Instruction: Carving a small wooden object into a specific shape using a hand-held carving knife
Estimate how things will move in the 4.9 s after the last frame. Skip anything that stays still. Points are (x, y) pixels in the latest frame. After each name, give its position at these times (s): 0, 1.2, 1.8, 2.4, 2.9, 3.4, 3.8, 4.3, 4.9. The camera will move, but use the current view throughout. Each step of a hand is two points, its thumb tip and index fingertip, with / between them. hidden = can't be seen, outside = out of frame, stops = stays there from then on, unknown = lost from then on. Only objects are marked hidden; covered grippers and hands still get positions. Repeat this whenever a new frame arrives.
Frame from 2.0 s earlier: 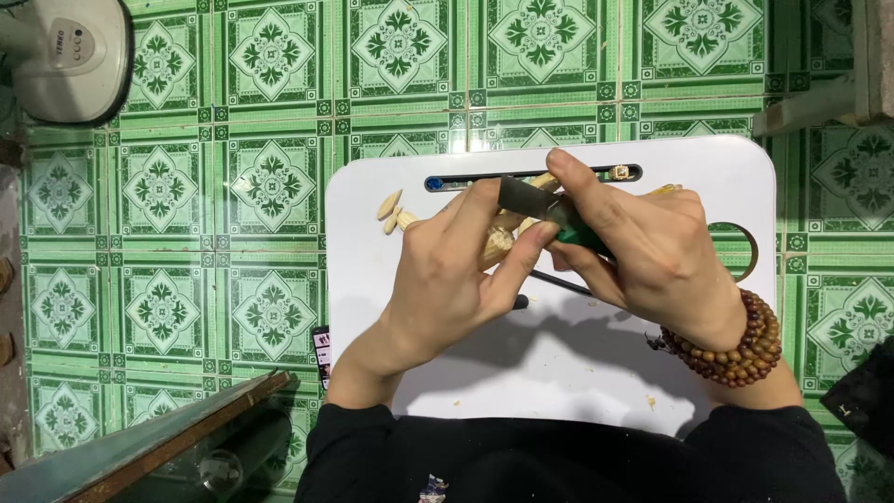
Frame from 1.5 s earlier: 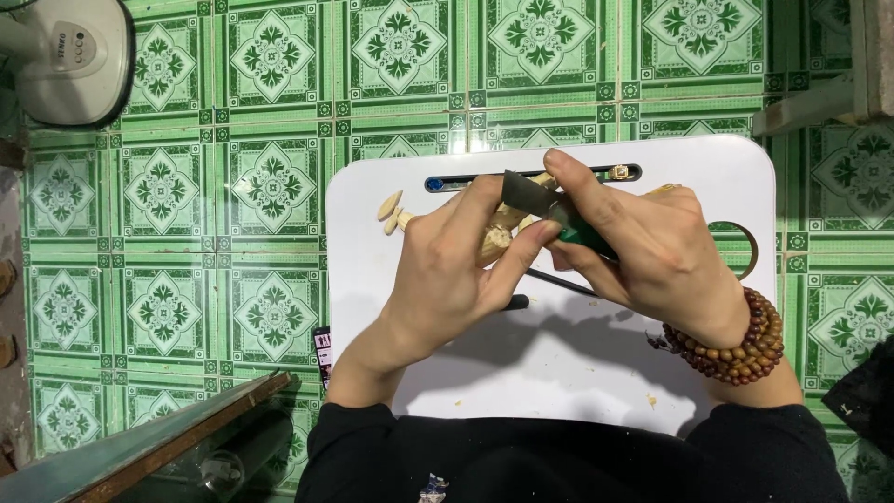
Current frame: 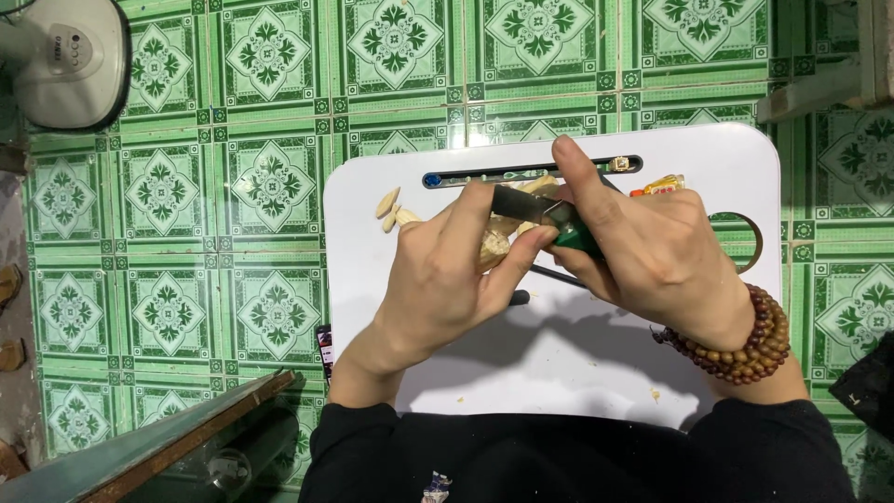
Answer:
pale wooden block: (506, 226) (494, 213) (473, 220) (492, 221) (484, 221) (490, 232) (486, 228) (498, 217) (464, 207)
green-handled carving knife: (567, 225) (563, 228) (662, 196) (621, 195) (563, 229) (572, 232) (567, 221) (567, 219) (642, 192)
left hand: (544, 232)/(517, 201) (540, 258)/(519, 151) (502, 234)/(510, 175) (529, 245)/(516, 189) (536, 254)/(513, 185) (546, 255)/(498, 244) (539, 238)/(496, 231) (545, 248)/(512, 181) (535, 245)/(489, 177)
right hand: (550, 243)/(574, 154) (554, 256)/(560, 180) (577, 215)/(596, 163) (582, 228)/(594, 151) (563, 256)/(559, 177) (578, 256)/(574, 169) (558, 251)/(577, 161) (568, 243)/(569, 155) (624, 219)/(649, 121)

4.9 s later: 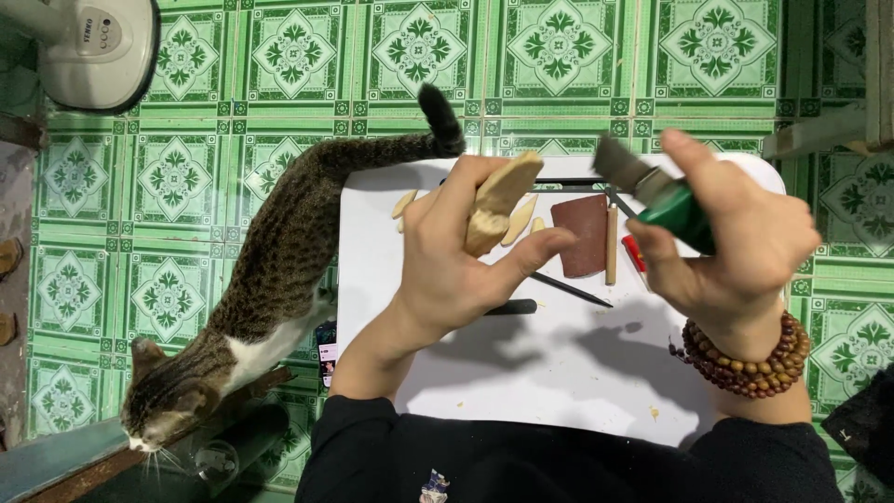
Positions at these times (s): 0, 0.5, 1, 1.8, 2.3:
pale wooden block: (499, 203) (543, 204) (531, 214) (540, 204) (538, 210)
green-handled carving knife: (668, 201) (588, 232) (615, 218) (604, 223) (599, 218)
left hand: (567, 242)/(523, 176) (567, 242)/(572, 164) (573, 240)/(562, 172) stops
right hand: (650, 226)/(679, 136) (586, 256)/(597, 180) (613, 240)/(615, 159) (603, 254)/(602, 178) (597, 240)/(609, 170)

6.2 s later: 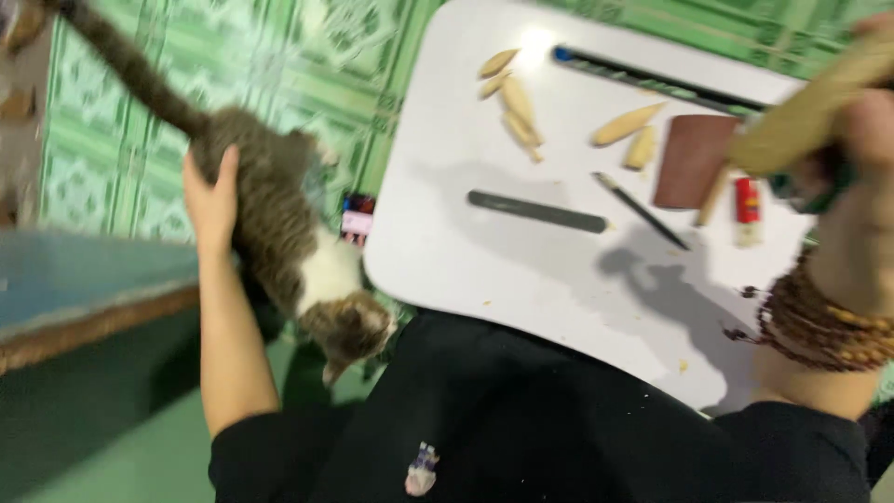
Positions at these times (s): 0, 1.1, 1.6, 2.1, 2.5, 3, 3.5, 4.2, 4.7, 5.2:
pale wooden block: (817, 109) hidden hidden (729, 115) (704, 113) (718, 113) (699, 123) (745, 71) (701, 82) (659, 92)
green-handled carving knife: (810, 182) hidden hidden (743, 191) (787, 111) (795, 121) (773, 131) (822, 80) (773, 93) (726, 104)
smartphone with lit screen: (358, 219) (358, 219) (346, 227) (329, 223) stops
left hand: (233, 152)/(195, 152) (315, 193)/(302, 186) (366, 239)/(327, 196) (344, 237)/(334, 218) (381, 252)/(378, 232) (389, 303)/(389, 317) (412, 302)/(414, 298) (424, 292)/(427, 287) (439, 285)/(425, 294) (649, 170)/outside

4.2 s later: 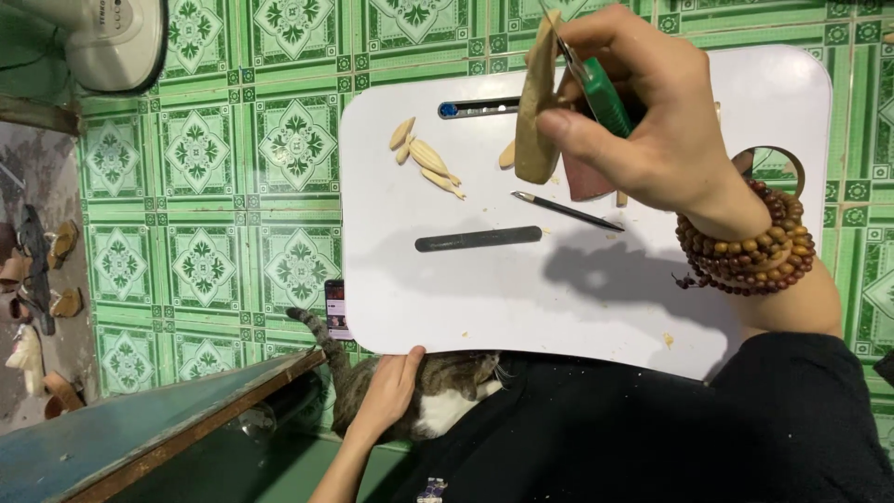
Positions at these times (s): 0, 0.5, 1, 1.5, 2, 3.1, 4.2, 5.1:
pale wooden block: (538, 101) (508, 120) (479, 138) (441, 83) (451, 125) (506, 106) (513, 98) (484, 119)
green-handled carving knife: (598, 88) (564, 110) (531, 131) (543, 126) (559, 133) (562, 139) (568, 121) (563, 143)
left hand: (418, 348)/(426, 341) (425, 338)/(421, 349) (496, 199)/(447, 69) (469, 139)/(465, 38) (501, 147)/(464, 116) (530, 148)/(516, 59) (536, 133)/(509, 72) (530, 158)/(500, 80)

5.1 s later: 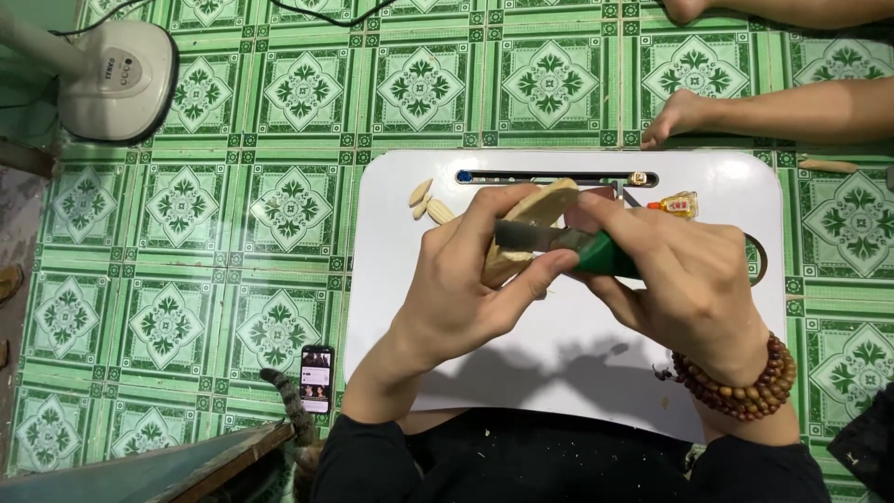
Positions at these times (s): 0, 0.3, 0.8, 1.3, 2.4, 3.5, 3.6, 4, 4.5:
pale wooden block: (527, 226) (522, 230) (529, 218) (524, 228) (526, 233) (512, 248) (511, 248) (523, 212) (525, 235)
green-handled carving knife: (585, 249) (585, 242) (577, 241) (588, 238) (594, 250) (603, 252) (660, 222) (601, 241) (578, 270)
left hand: (566, 262)/(542, 198) (568, 261)/(524, 205) (563, 253)/(537, 180) (570, 253)/(525, 208) (565, 269)/(538, 203) (572, 260)/(518, 242) (566, 258)/(515, 247) (577, 267)/(543, 174) (567, 268)/(545, 222)
right hand: (575, 263)/(598, 194) (590, 264)/(600, 185) (572, 258)/(586, 186) (590, 257)/(610, 182) (580, 272)/(601, 185) (606, 260)/(639, 180) (634, 241)/(683, 157) (583, 270)/(593, 199) (558, 288)/(559, 223)

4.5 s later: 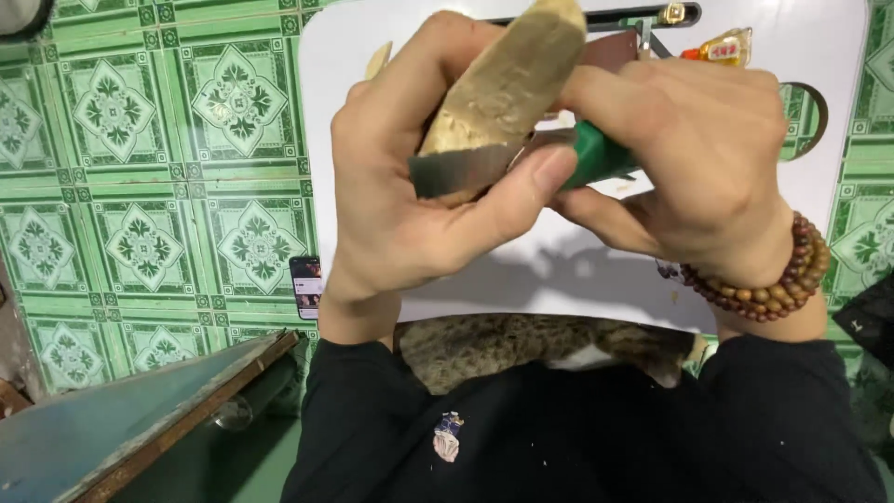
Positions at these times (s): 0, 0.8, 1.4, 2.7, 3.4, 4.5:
pale wooden block: (496, 101) (203, 104) (331, 107) (411, 108) (354, 93) (401, 107)
green-handled carving knife: (583, 152) (364, 145) (440, 151) (504, 149) (469, 146) (496, 146)
left hand: (565, 153)/(529, 74) (332, 140)/(294, 89) (429, 142)/(382, 89) (499, 135)/(456, 88) (460, 134)/(406, 73) (483, 140)/(445, 85)
right hand: (553, 182)/(555, 76) (461, 435)/(420, 381) (455, 405)/(415, 362) (484, 389)/(434, 364) (606, 435)/(581, 359) (628, 437)/(611, 424)

